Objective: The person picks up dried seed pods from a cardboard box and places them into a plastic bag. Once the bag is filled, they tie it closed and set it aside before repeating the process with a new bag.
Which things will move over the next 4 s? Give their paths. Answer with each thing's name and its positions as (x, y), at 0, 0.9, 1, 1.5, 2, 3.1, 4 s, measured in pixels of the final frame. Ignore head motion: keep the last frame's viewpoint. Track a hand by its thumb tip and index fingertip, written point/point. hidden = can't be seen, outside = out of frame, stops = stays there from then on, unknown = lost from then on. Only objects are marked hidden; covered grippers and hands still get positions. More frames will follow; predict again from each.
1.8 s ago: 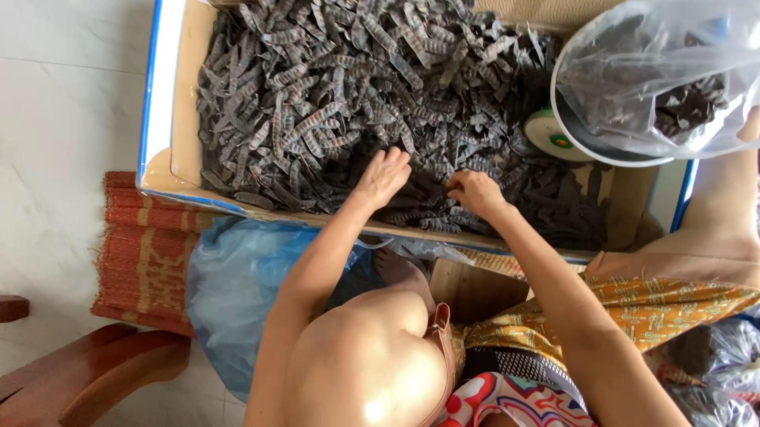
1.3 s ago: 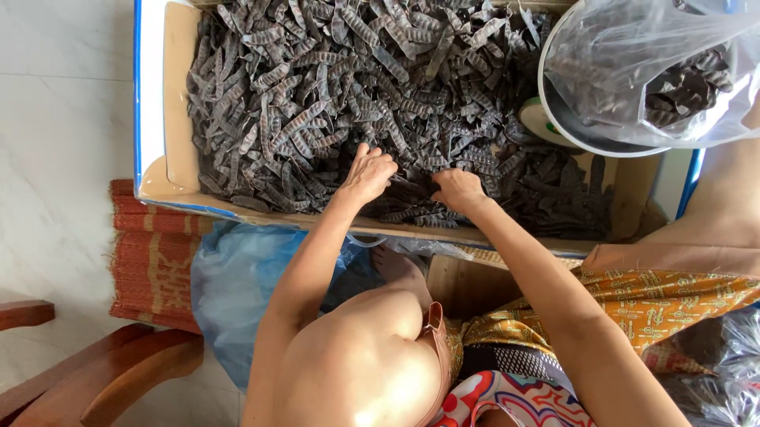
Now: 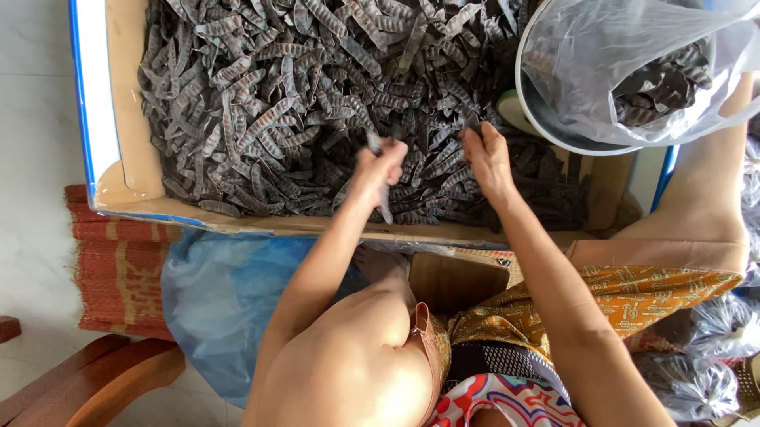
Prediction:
clear plastic bag: (629, 69) (629, 69) (629, 69) (629, 69) (629, 69) (629, 69) (659, 13)
handful of dried seed pods: (380, 172) (427, 149) (406, 148) (430, 148) (437, 155) (446, 134) outside
left hand: (402, 150)/(399, 153) (424, 167)/(417, 159) (405, 157)/(410, 147) (423, 140)/(432, 140) (430, 135)/(450, 138) (459, 156)/(447, 126) outside
right hand: (468, 130)/(466, 138) (460, 184)/(447, 151) (469, 173)/(456, 157) (447, 152)/(444, 152) (426, 172)/(432, 163) (482, 134)/(463, 112) outside

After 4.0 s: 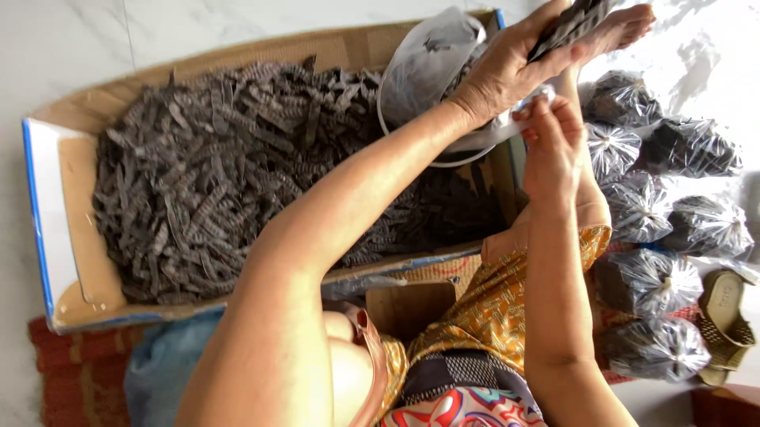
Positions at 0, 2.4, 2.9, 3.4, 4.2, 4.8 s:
clear plastic bag: (442, 74) hidden hidden (471, 118) (461, 109) (380, 121)
handful of dried seed pods: hidden hidden (392, 213) (524, 119) hidden hidden
right hand: (543, 102)/(536, 102) (405, 217)/(400, 200) (393, 219)/(394, 206) (517, 137)/(533, 134) (493, 85)/(534, 68) (449, 89)/(451, 89)

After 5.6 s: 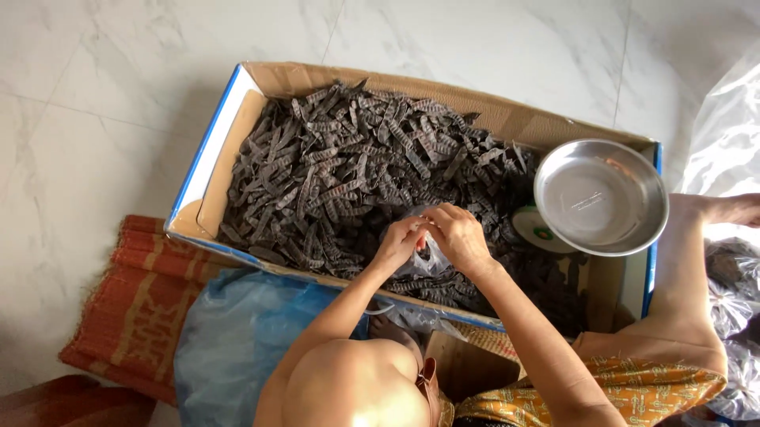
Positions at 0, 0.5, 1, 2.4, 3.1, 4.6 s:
clear plastic bag: (425, 251) (426, 248) (426, 253) (433, 229) (435, 229) (424, 225)
right hand: (427, 229)/(424, 217) (432, 221)/(434, 214) (428, 223)/(424, 213) (442, 205)/(444, 202) (460, 220)/(463, 218) (437, 229)/(435, 225)

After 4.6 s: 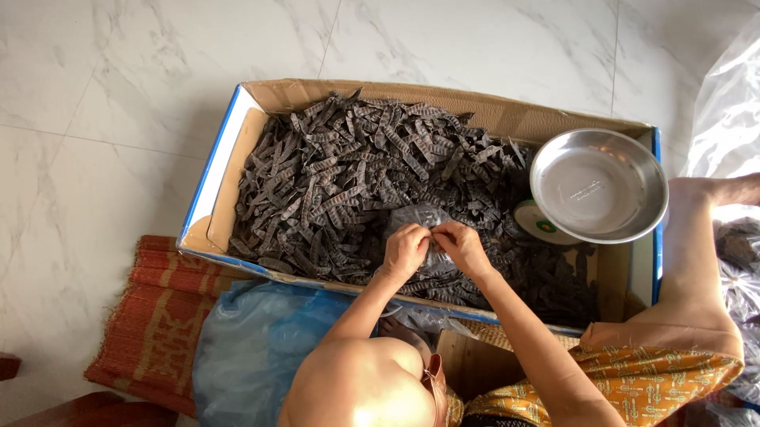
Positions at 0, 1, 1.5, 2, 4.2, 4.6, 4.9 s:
left hand: (427, 238)/(427, 236) (427, 249)/(426, 241) (426, 248)/(427, 248) (424, 255)/(424, 254) (304, 247)/(308, 247) (330, 371)/(325, 371) (271, 326)/(269, 326)
right hand: (437, 238)/(434, 235) (433, 246)/(433, 242) (435, 249)/(435, 244) (442, 251)/(444, 250) (628, 237)/(628, 233) (500, 250)/(498, 245) (489, 270)/(485, 265)

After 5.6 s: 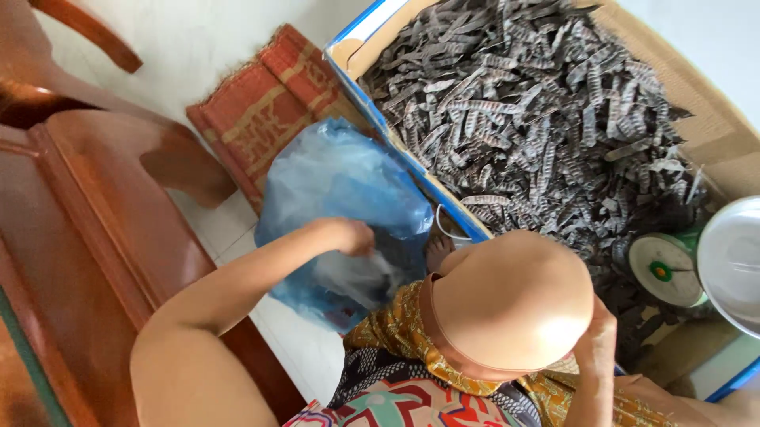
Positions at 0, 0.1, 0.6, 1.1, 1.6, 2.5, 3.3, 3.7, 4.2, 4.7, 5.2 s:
clear plastic bag: (356, 275) (387, 253) (609, 173) (565, 198) (592, 238) (554, 219) (538, 78) (525, 119) (489, 136) (492, 132) (509, 130)
left hand: (367, 240)/(366, 239) (395, 211)/(401, 211) (543, 159)/(573, 141) (537, 172)/(562, 162) (590, 266)/(614, 235) (506, 208)/(539, 209) (521, 51)/(533, 25) (482, 109)/(488, 94) (458, 116)/(466, 102) (462, 114)/(472, 101) (477, 111)/(488, 98)
right hand: (580, 300)/(572, 285) (574, 301)/(568, 289) (622, 233)/(697, 201) (567, 220)/(595, 202) (535, 234)/(542, 204) (560, 227)/(605, 212) (521, 214)/(536, 192) (579, 128)/(616, 101) (575, 77)/(624, 51) (552, 105)/(594, 75) (525, 150)/(563, 108)

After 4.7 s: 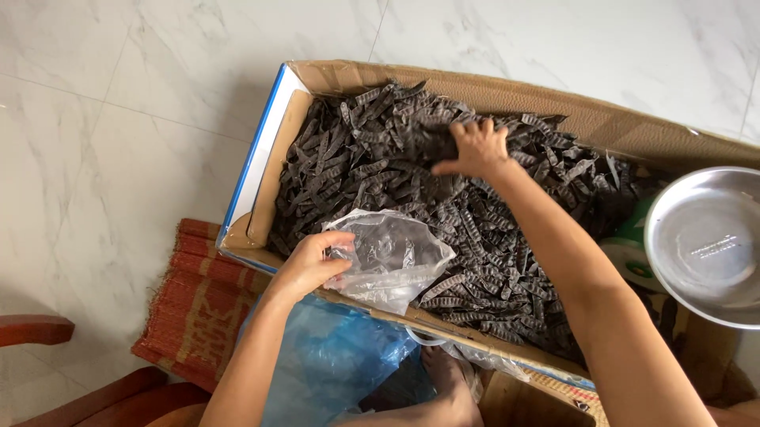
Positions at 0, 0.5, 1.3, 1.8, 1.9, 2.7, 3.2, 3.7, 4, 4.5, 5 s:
clear plastic bag: (386, 259) (399, 251) (401, 207) (414, 207) (415, 210) (429, 206) (451, 221) (444, 260) (454, 286) (471, 242) (429, 217)
handful of dried seed pods: hidden hidden hidden hidden hidden (481, 228) (590, 247) (448, 254) (454, 291) (466, 248) (428, 225)
left hand: (348, 263)/(352, 238) (358, 257)/(364, 231) (362, 222)/(353, 192) (373, 222)/(362, 190) (374, 222)/(363, 189) (391, 228)/(382, 193) (420, 255)/(401, 195) (422, 287)/(400, 222) (423, 303)/(402, 239) (457, 275)/(428, 212) (411, 240)/(370, 192)
right hand: (434, 176)/(456, 124) (435, 228)/(445, 173) (519, 211)/(524, 208) (458, 224)/(470, 217) (478, 223)/(484, 220) (478, 240)/(494, 226) (567, 252)/(562, 247) (445, 276)/(448, 259) (517, 258)/(511, 250) (505, 257)/(512, 249) (470, 255)/(494, 236)

